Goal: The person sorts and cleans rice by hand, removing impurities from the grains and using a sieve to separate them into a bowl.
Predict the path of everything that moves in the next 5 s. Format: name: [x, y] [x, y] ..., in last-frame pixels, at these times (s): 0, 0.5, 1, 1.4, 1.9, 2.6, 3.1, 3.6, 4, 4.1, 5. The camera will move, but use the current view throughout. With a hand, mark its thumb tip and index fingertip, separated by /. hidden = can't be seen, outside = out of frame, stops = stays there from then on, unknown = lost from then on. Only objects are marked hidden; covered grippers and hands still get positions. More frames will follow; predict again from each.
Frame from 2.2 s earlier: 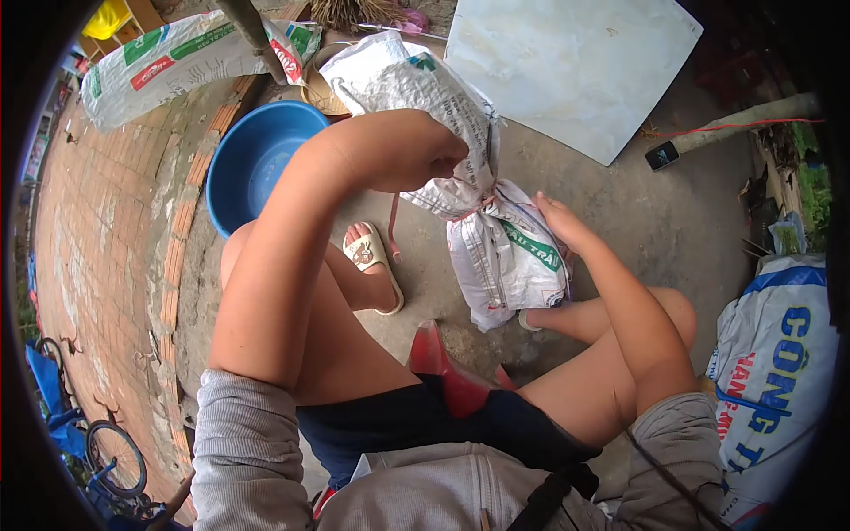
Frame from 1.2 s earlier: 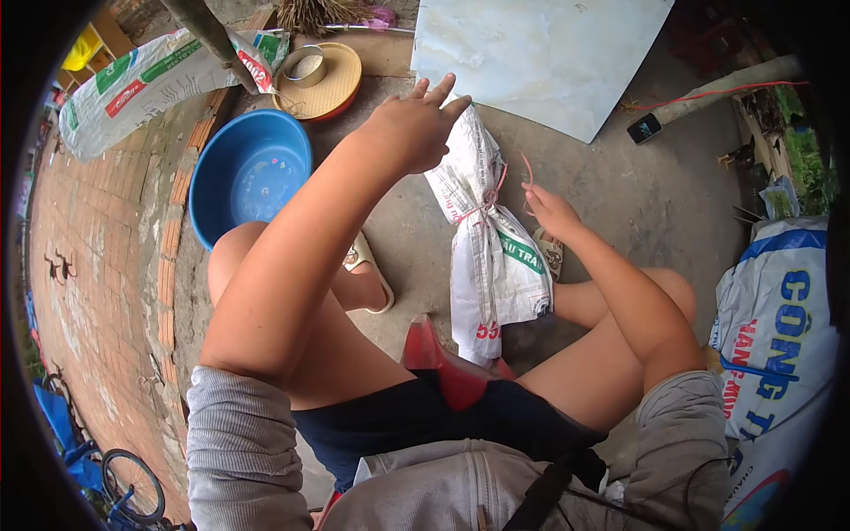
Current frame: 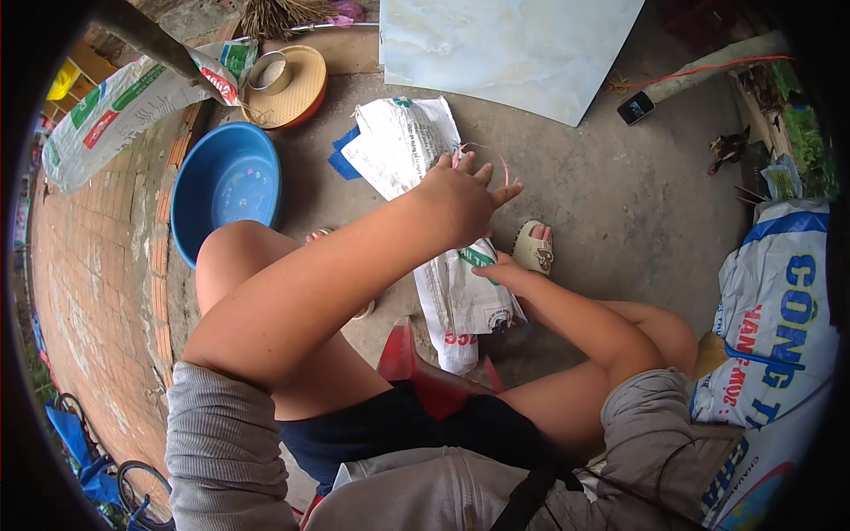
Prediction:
tied bundle of white sacks: [441, 255] [430, 215] outside outside [314, 177] [649, 218] [703, 196] hidden [658, 368] [634, 371] [742, 165]
left hand: [485, 232]/[514, 185] [464, 194]/[494, 138] outside outside/[412, 19] [285, 323]/[357, 195] [585, 285]/[581, 207] [644, 259]/[651, 193] [563, 164]/[553, 130] [549, 204]/[543, 169] [539, 220]/[539, 187] [517, 242]/[517, 212]
right hand: [473, 270]/[481, 255] [483, 242]/[482, 224] [587, 204]/[584, 159] [589, 158]/[613, 94] [470, 372]/[500, 286] [565, 301]/[575, 237] [651, 244]/[658, 226] [817, 338]/[819, 339] [664, 389]/[667, 384] [644, 380]/[648, 377] [569, 184]/[554, 161]

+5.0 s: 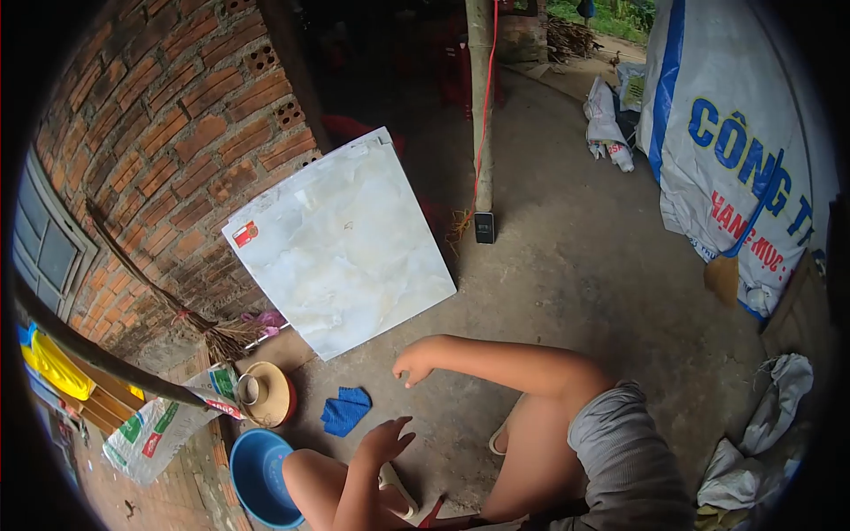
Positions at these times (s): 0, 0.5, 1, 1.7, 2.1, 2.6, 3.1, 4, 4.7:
left hand: [412, 435]/[407, 417] [326, 465]/[295, 441] [330, 458]/[294, 433] [314, 399]/[306, 400] [299, 465]/[281, 477] outside outside unknown
right hand: [414, 387]/[403, 378] [357, 453]/[336, 430] [361, 462]/[334, 437] [371, 432]/[351, 406] [353, 454]/[345, 438] [348, 464]/[349, 450] unknown

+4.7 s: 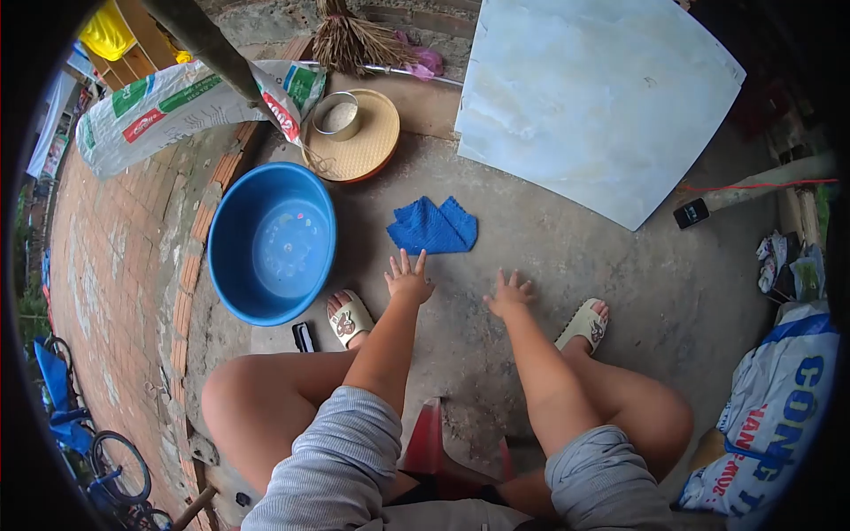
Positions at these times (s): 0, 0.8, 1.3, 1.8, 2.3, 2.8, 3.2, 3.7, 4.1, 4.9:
round woven sieve tray: [351, 135] [351, 135] [354, 140] [386, 184] stops
small metal pot: [337, 117] [337, 117] [341, 119] [369, 164] [379, 176] [396, 182] [419, 186] [523, 229] [518, 234] [506, 207]
red plastic basin of rice: [365, 177] [365, 177] [370, 175] [401, 234] [392, 193] stops
left hand: [433, 286]/[426, 254] [354, 189]/[358, 192] [349, 178]/[363, 179] [410, 228]/[424, 224] [360, 188]/[370, 198] [391, 193]/[392, 207] [416, 203]/[423, 206] [515, 256]/[515, 265] [511, 261]/[515, 277] [422, 192]/[438, 201]
right hand: [487, 298]/[502, 269] [478, 274]/[496, 253] stops

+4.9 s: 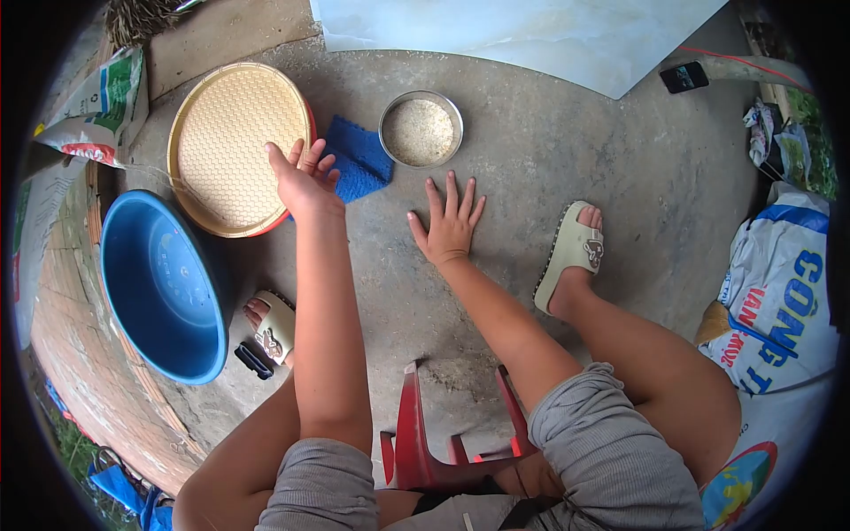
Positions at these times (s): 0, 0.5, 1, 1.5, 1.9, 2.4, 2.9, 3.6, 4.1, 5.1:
round woven sieve tray: [239, 150] [240, 150] [255, 150] [520, 138] [478, 178] [487, 163] [507, 157] [485, 167] [476, 162] [559, 506]
small metal pot: [421, 129] [421, 129] [421, 129] [421, 129] [421, 129] [421, 129] [431, 143] [529, 149] [398, 139] hidden
left hand: [274, 147]/[307, 143] [296, 172]/[313, 169] [308, 174]/[331, 158] [481, 205]/[493, 224] [412, 216]/[418, 239] [372, 149]/[373, 151] [401, 155]/[386, 136] [450, 160]/[486, 128] [362, 152]/[311, 134] unknown

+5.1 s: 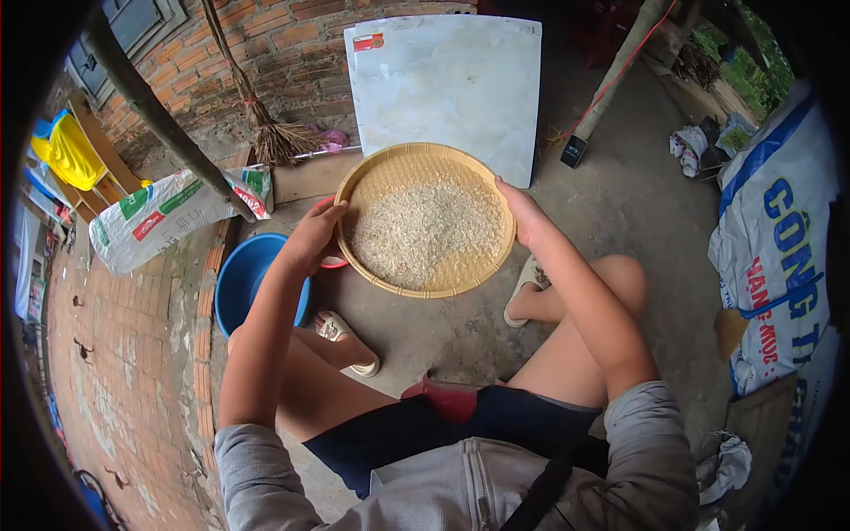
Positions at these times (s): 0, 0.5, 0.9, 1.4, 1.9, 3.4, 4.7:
round woven sieve tray: [425, 219] [417, 197] [443, 202] [446, 197] [472, 201] [438, 210] [445, 209]
left hand: [348, 205]/[358, 207] [349, 182]/[355, 182] [371, 180]/[375, 178] [379, 163]/[389, 170] [400, 178]/[407, 184] [372, 193]/[385, 199] [371, 199]/[382, 204]
right hand: [494, 180]/[475, 191] [484, 163]/[475, 173] [517, 168]/[509, 174] [520, 182]/[515, 183] [537, 175]/[531, 178] [509, 188]/[507, 190] [508, 181]/[507, 182]

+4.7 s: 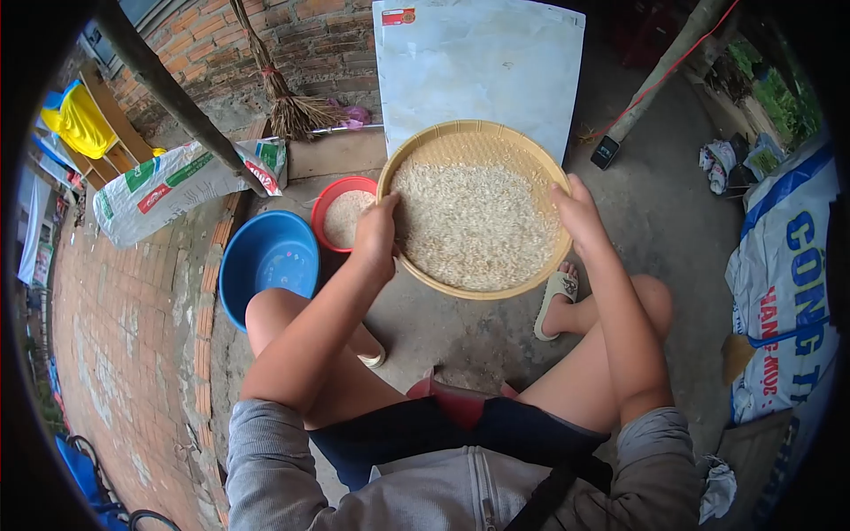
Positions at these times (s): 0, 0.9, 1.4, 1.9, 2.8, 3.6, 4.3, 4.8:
left hand: [393, 192]/[404, 197] [403, 197]/[410, 206] [387, 177]/[399, 183] [388, 167]/[401, 176] [388, 176]/[402, 183] [391, 191]/[404, 197] [390, 185]/[405, 191] [387, 172]/[399, 173]

